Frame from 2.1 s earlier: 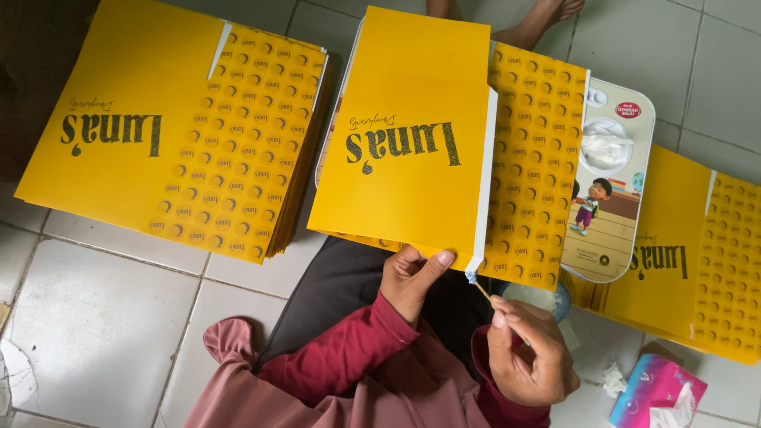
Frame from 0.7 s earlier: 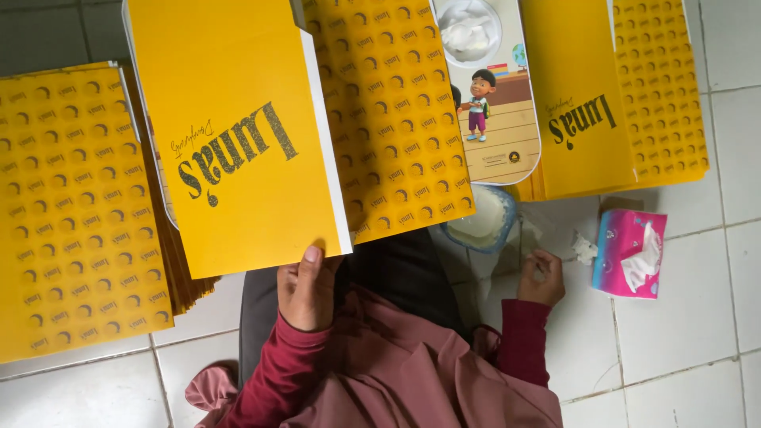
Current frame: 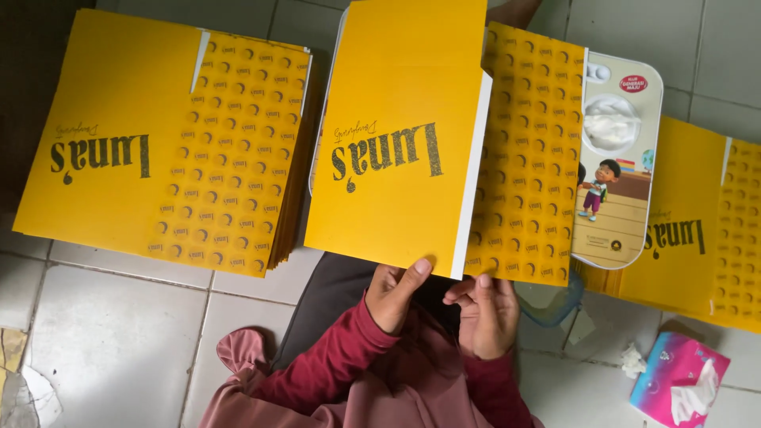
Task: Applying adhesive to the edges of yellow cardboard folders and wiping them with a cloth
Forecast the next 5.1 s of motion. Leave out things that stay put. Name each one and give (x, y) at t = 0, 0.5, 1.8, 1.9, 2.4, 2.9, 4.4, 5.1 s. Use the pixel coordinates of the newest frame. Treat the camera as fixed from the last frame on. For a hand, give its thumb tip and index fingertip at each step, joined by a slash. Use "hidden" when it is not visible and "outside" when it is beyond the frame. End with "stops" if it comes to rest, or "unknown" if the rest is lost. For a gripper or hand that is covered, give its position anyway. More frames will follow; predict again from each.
left hand: (430, 260)/(398, 296) (426, 255)/(435, 252) (430, 264)/(433, 246) (431, 264)/(434, 245) (429, 264)/(431, 247) (431, 264)/(433, 246) (430, 266)/(430, 256) (432, 266)/(432, 249)
right hand: (484, 279)/(474, 273) (496, 290)/(529, 254) (479, 279)/(514, 247) stops

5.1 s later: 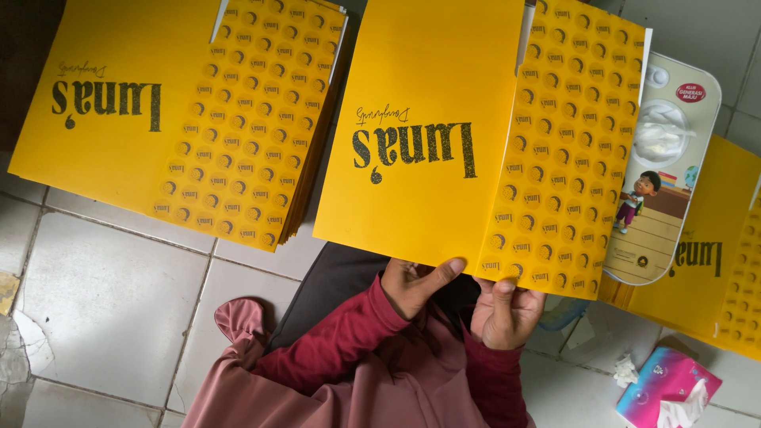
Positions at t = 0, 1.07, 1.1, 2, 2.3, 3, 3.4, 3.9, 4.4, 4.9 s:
left hand: (460, 264)/(461, 246) (461, 264)/(461, 249) (461, 264)/(460, 250) (473, 260)/(467, 254) (486, 257)/(471, 236) (491, 111)/(506, 89) (497, 74)/(517, 64) (511, 84)/(518, 89) stops
right hand: (507, 283)/(547, 249) (488, 273)/(502, 254) (488, 273)/(506, 250) (491, 289)/(504, 259) (489, 256)/(482, 262) (498, 264)/(495, 265) (496, 268)/(491, 264) (482, 270)/(477, 263) (479, 259)/(471, 258) (482, 258)/(473, 257)

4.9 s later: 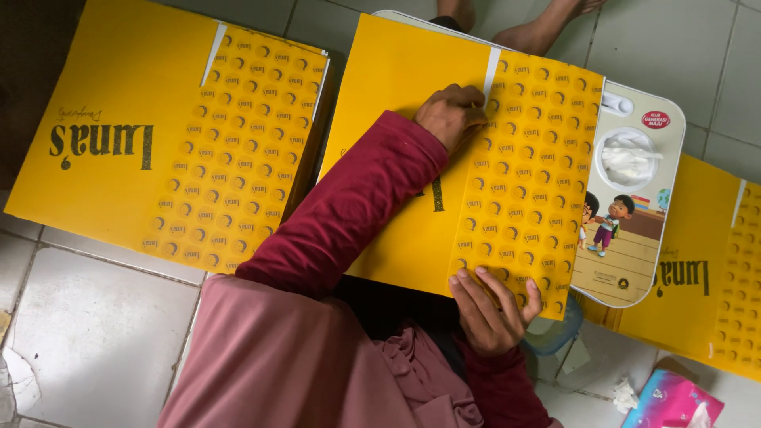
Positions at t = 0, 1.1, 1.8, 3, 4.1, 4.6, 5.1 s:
yellow Luna's cardboard folder: (464, 164) (464, 164) (468, 149) (468, 144) (460, 138) stops
crumpled white wiping tissue: (629, 159) (629, 159) (629, 159) (629, 159) (490, 124) (482, 131) (490, 84)
left hand: (483, 119)/(486, 119) (474, 208)/(489, 127) (477, 198)/(495, 111) (481, 223)/(480, 153) (484, 228)/(492, 133) (484, 225)/(460, 126) (484, 220)/(463, 127)
right hand: (458, 283)/(449, 282) (462, 283)/(452, 279) (466, 267)/(459, 265) (464, 269)/(460, 257) (490, 157)/(477, 151) (494, 159)/(482, 146) (501, 109)/(484, 93)

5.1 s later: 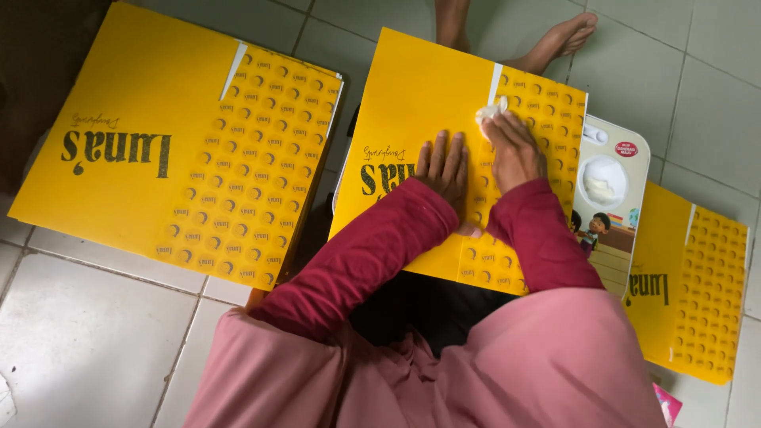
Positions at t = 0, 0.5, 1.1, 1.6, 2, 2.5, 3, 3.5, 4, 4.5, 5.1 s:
crumpled white wiping tissue: (491, 115) (481, 195) (480, 185) (490, 102) (482, 193) (484, 141) (488, 102) (482, 180) (484, 151) (488, 109) (483, 164)
left hand: (485, 236)/(466, 152) (479, 237)/(467, 152) (480, 236)/(464, 151) (478, 235)/(463, 150) (473, 227)/(466, 149) (481, 233)/(467, 150) (477, 233)/(463, 142) (478, 225)/(467, 148) (481, 234)/(466, 150) (479, 232)/(464, 145) (473, 190)/(467, 146)
right hand: (499, 138)/(485, 123) (489, 225)/(476, 217) (490, 224)/(471, 205) (492, 130)/(483, 109) (490, 224)/(476, 215) (491, 179)/(478, 158) (496, 144)/(480, 107) (491, 214)/(475, 203) (488, 189)/(477, 161) (493, 135)/(482, 115) (489, 199)/(476, 180)

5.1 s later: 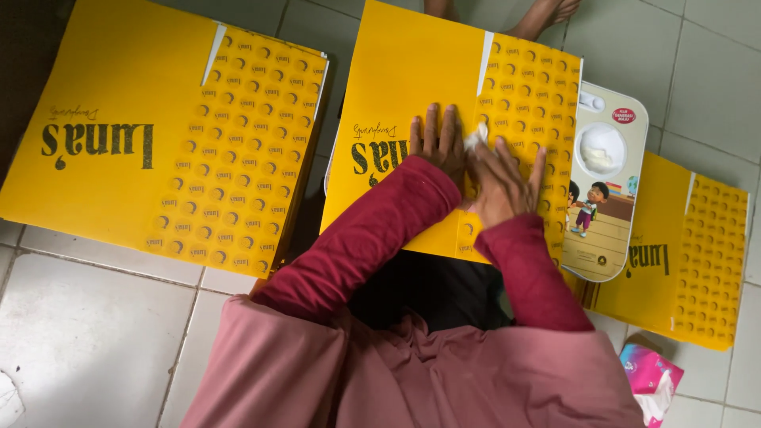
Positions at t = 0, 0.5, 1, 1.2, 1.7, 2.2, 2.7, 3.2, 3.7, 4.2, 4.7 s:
yellow Luna's cardboard folder: (455, 134) (453, 133) (453, 133) (453, 132) (452, 117) (453, 118) (451, 121) (447, 115) (448, 100) (446, 91) (444, 94)
crumpled white wiping tissue: (476, 140) (475, 144) (479, 80) (484, 127) (486, 122) (472, 224) (471, 107) (461, 209) (467, 171) (467, 105) (467, 206)
left hand: (467, 168)/(459, 123) (476, 196)/(458, 120) (472, 209)/(457, 120) (478, 211)/(475, 130) (480, 194)/(475, 121) (460, 163)/(465, 119) (445, 203)/(441, 156) (446, 201)/(438, 151) (448, 188)/(438, 138) stops
right hand: (484, 176)/(470, 157) (483, 186)/(470, 161) (487, 115)/(471, 89) (500, 162)/(479, 143) (488, 148)/(478, 118) (475, 249)/(468, 226) (479, 137)/(466, 115) (471, 226)/(459, 215) (474, 190)/(466, 176) (480, 129)/(463, 111) (480, 229)/(464, 211)

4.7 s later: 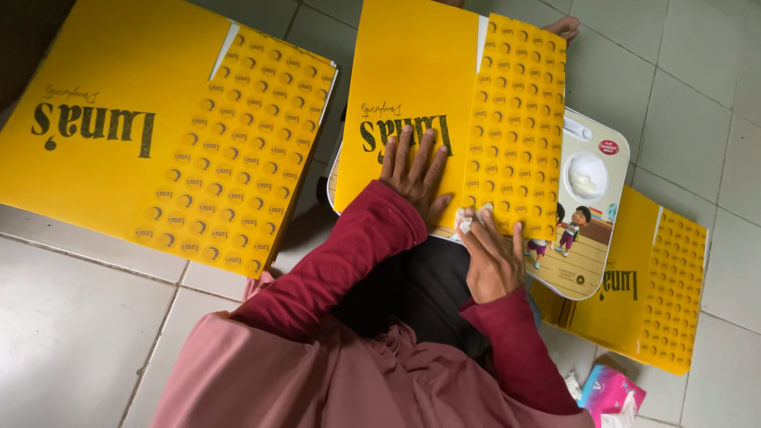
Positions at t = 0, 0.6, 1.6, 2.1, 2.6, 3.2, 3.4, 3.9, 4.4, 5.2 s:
crumpled white wiping tissue: (465, 220) (480, 79) (474, 104) (473, 150) (470, 177) (480, 65) (474, 123) (480, 123) (473, 190) (472, 120)
right hand: (476, 244)/(462, 225) (492, 121)/(470, 84) (483, 138)/(469, 105) (477, 179)/(466, 152) (475, 206)/(465, 178) (480, 97)/(471, 64) (474, 153)/(465, 120) (480, 146)/(472, 122) (479, 218)/(466, 190) (474, 148)/(467, 119)

